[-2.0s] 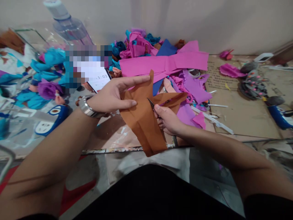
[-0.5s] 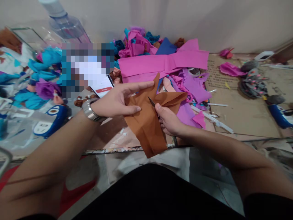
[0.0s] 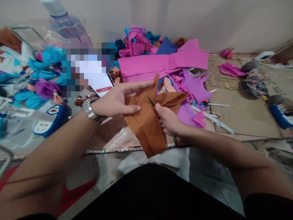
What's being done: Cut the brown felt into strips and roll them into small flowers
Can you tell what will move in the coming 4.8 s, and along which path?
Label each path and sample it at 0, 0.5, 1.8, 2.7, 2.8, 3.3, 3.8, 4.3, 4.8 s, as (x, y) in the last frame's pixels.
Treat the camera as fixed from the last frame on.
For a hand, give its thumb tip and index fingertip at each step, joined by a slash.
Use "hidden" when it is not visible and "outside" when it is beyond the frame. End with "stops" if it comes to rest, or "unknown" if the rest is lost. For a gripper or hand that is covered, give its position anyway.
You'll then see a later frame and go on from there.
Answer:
brown felt strip: (144, 122) (144, 122) (143, 123) (144, 123) (144, 123) (147, 126) stops
left hand: (144, 114)/(157, 83) (144, 115)/(156, 86) (144, 113)/(155, 87) (144, 115)/(156, 86) (144, 115)/(156, 86) (149, 118)/(160, 90) stops
right hand: (153, 102)/(150, 115) (153, 103)/(149, 115) (153, 102)/(151, 115) (153, 103)/(149, 115) (154, 103)/(149, 114) (155, 101)/(147, 113) (155, 101)/(142, 109) (155, 101)/(143, 110) (155, 101)/(144, 111)

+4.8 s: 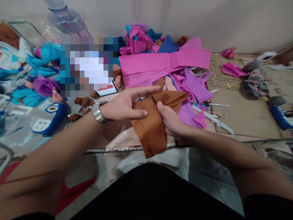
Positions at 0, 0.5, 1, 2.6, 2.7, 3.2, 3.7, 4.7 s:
brown felt strip: (148, 127) (148, 127) (148, 127) (161, 113) (160, 113) (157, 115) (156, 112) (135, 76)
brown felt strip: hidden hidden hidden hidden outside (150, 50) (163, 53) (163, 53)
small metal thread snips: (154, 100) (154, 100) (154, 100) hidden hidden (143, 64) (148, 75) (148, 75)
left hand: (150, 119)/(163, 89) (151, 120)/(163, 90) (151, 120)/(163, 90) (153, 126)/(144, 113) (151, 128)/(143, 115) (150, 105)/(140, 108) (138, 89)/(132, 93) (91, 34)/(90, 35)

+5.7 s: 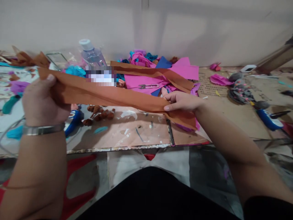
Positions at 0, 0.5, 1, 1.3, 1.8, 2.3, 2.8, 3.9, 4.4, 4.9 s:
brown felt strip: (117, 96) (107, 105) (117, 114) (105, 112) (101, 112) (99, 113) (99, 112) (101, 113) stops
right hand: (163, 110)/(163, 109) (162, 109)/(161, 106) (153, 114)/(154, 111) (153, 115)/(150, 111) (157, 114)/(154, 109) (154, 114)/(151, 115) (157, 115)/(154, 110) (157, 113)/(154, 111) (156, 114)/(154, 115) (157, 114)/(154, 116)

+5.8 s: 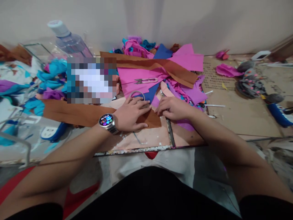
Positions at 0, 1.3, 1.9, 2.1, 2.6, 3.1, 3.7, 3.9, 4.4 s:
left hand: (148, 125)/(152, 108) (148, 124)/(152, 110) (149, 124)/(153, 113) (149, 124)/(152, 114) (148, 125)/(153, 118) (149, 119)/(150, 113) (146, 114)/(146, 112) (145, 111)/(145, 113) (145, 109)/(149, 102)
right hand: (165, 112)/(158, 117) (163, 112)/(152, 116) (163, 113)/(152, 117) (163, 112)/(152, 116) (160, 111)/(152, 114) (153, 114)/(148, 109) (154, 114)/(149, 109) (154, 114)/(150, 111) (154, 110)/(153, 110)

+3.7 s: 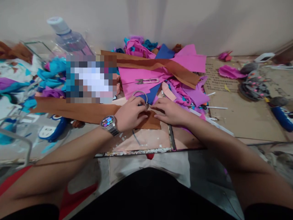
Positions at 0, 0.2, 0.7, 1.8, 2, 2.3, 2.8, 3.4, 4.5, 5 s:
brown felt strip: (92, 113) (91, 113) (92, 112) (92, 114) (92, 113) (89, 112) (84, 119) (88, 126) stops
thin metal ring: (140, 97) (140, 97) (140, 97) (140, 97) (140, 97) (140, 97) (140, 97) (140, 97) (140, 97) (134, 97)
left hand: (147, 115)/(147, 113) (146, 112)/(146, 114) (146, 111)/(150, 103) (149, 123)/(154, 105) (146, 118)/(150, 101) (143, 115)/(147, 98) (140, 111)/(138, 101) (148, 115)/(149, 110) (146, 112)/(148, 110) (142, 105)/(144, 103)
right hand: (155, 115)/(150, 110) (154, 115)/(151, 112) (155, 111)/(154, 112) (155, 113)/(155, 113) (156, 109)/(156, 109) (159, 104)/(159, 104) (161, 103)/(160, 103) (152, 115)/(151, 115) stops

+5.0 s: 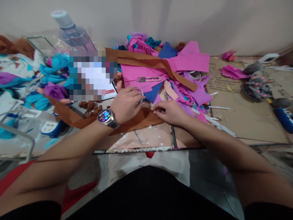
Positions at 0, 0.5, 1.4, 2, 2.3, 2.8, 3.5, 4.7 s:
thin metal ring: (136, 95) (137, 82) stops
left hand: (144, 103)/(146, 101) (140, 100)/(146, 96) (146, 107)/(148, 109) (148, 112)/(149, 110) (150, 117)/(150, 111) (149, 116)/(150, 113) (148, 115)/(146, 112) (147, 116)/(147, 112)

